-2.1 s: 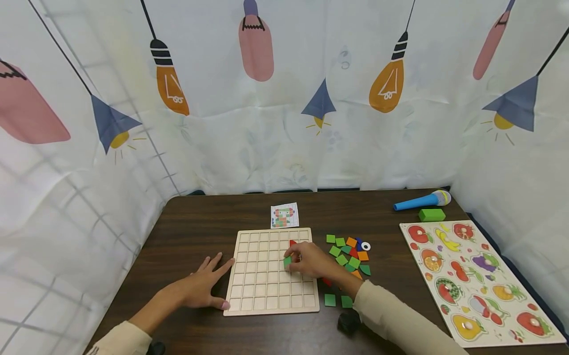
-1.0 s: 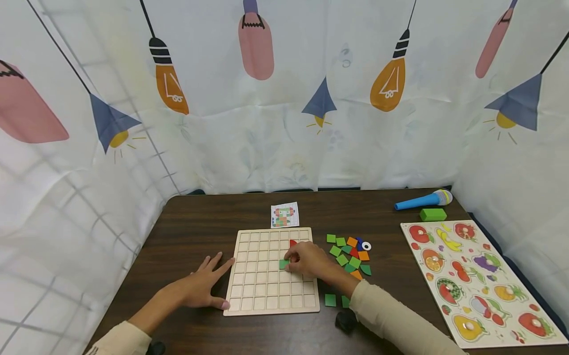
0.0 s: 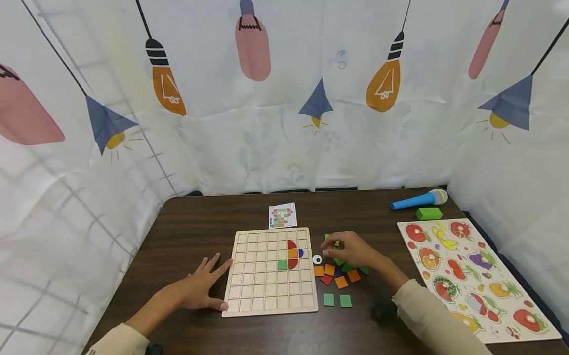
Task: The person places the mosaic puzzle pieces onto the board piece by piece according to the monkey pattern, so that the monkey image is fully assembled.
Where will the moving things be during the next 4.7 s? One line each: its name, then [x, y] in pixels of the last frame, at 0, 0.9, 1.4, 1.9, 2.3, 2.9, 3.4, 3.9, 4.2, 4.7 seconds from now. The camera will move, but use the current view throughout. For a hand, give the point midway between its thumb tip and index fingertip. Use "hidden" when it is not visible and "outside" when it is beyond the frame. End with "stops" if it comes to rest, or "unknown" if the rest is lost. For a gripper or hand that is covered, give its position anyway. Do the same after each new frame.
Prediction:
round white eye tile: [317, 260] [317, 260] [317, 260] [317, 260] [318, 257] [315, 253] [304, 252] [293, 253] [287, 253] [282, 253]
right hand: [314, 254] [331, 273] [322, 268] [306, 262] [307, 262] [300, 259] [290, 257] [280, 257] [275, 257] [271, 257]

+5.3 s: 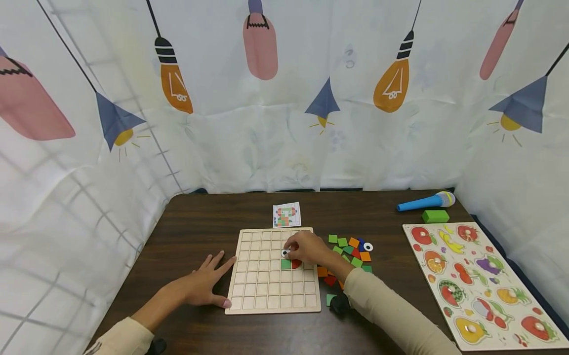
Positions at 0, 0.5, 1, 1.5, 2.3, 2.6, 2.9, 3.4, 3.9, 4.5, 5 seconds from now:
light green square tile: [333, 239] [333, 239] [333, 239] [333, 239] [331, 238] [331, 236] [329, 236] [316, 235] [303, 239] [288, 240] [286, 244]
right hand: [275, 255] [297, 244] [330, 249] [342, 245] [321, 239] [319, 239] [316, 238] [302, 240] [292, 242] [279, 243] [276, 245]

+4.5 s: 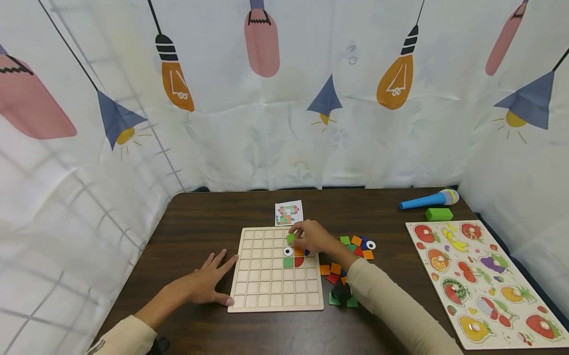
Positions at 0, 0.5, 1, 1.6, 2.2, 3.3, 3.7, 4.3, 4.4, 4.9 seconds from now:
light green square tile: [339, 250] [339, 250] [339, 250] [339, 250] [339, 250] [339, 250] [338, 249] [330, 245] [327, 244] [306, 240]
right hand: [281, 241] [279, 244] [280, 240] [280, 243] [300, 240] [330, 251] [329, 252] [317, 249] [314, 248] [293, 244]

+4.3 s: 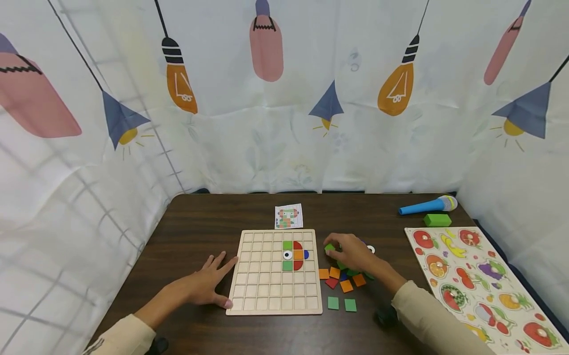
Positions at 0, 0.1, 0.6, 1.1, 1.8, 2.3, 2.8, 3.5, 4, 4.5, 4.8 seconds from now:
light green square tile: [330, 248] [327, 247] [306, 243] [285, 243] [277, 245] stops
right hand: [317, 252] [313, 251] [293, 247] [275, 245] [268, 248] [278, 241] [311, 241] [334, 246] [332, 245] [332, 246] [326, 243]

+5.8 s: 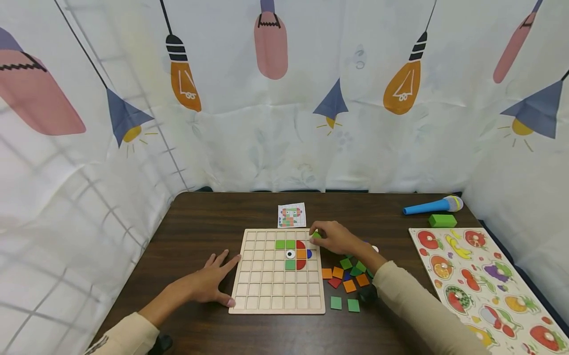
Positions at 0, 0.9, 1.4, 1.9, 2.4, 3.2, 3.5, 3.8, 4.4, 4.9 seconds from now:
light green square tile: [317, 236] [283, 239] [272, 242] stops
right hand: [301, 241] [273, 240] [261, 246] [260, 248] [265, 246] [318, 256] [343, 259] [351, 259] [355, 258] [358, 258]

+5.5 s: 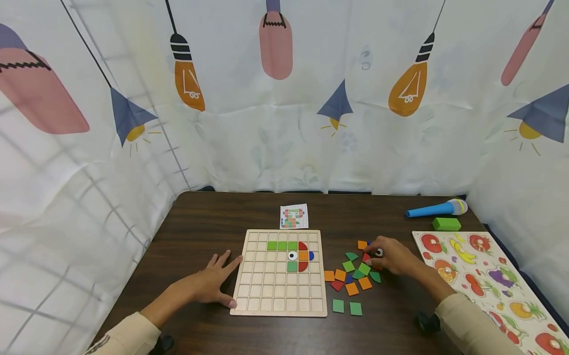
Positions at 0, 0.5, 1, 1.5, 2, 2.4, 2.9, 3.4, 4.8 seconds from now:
red quarter-circle tile: [366, 257] [364, 259] [347, 246] [301, 240] [273, 240] [266, 242] [261, 245] stops
right hand: [358, 261] [355, 265] [336, 255] [290, 247] [262, 244] [254, 247] [253, 249] [254, 247] [347, 243]

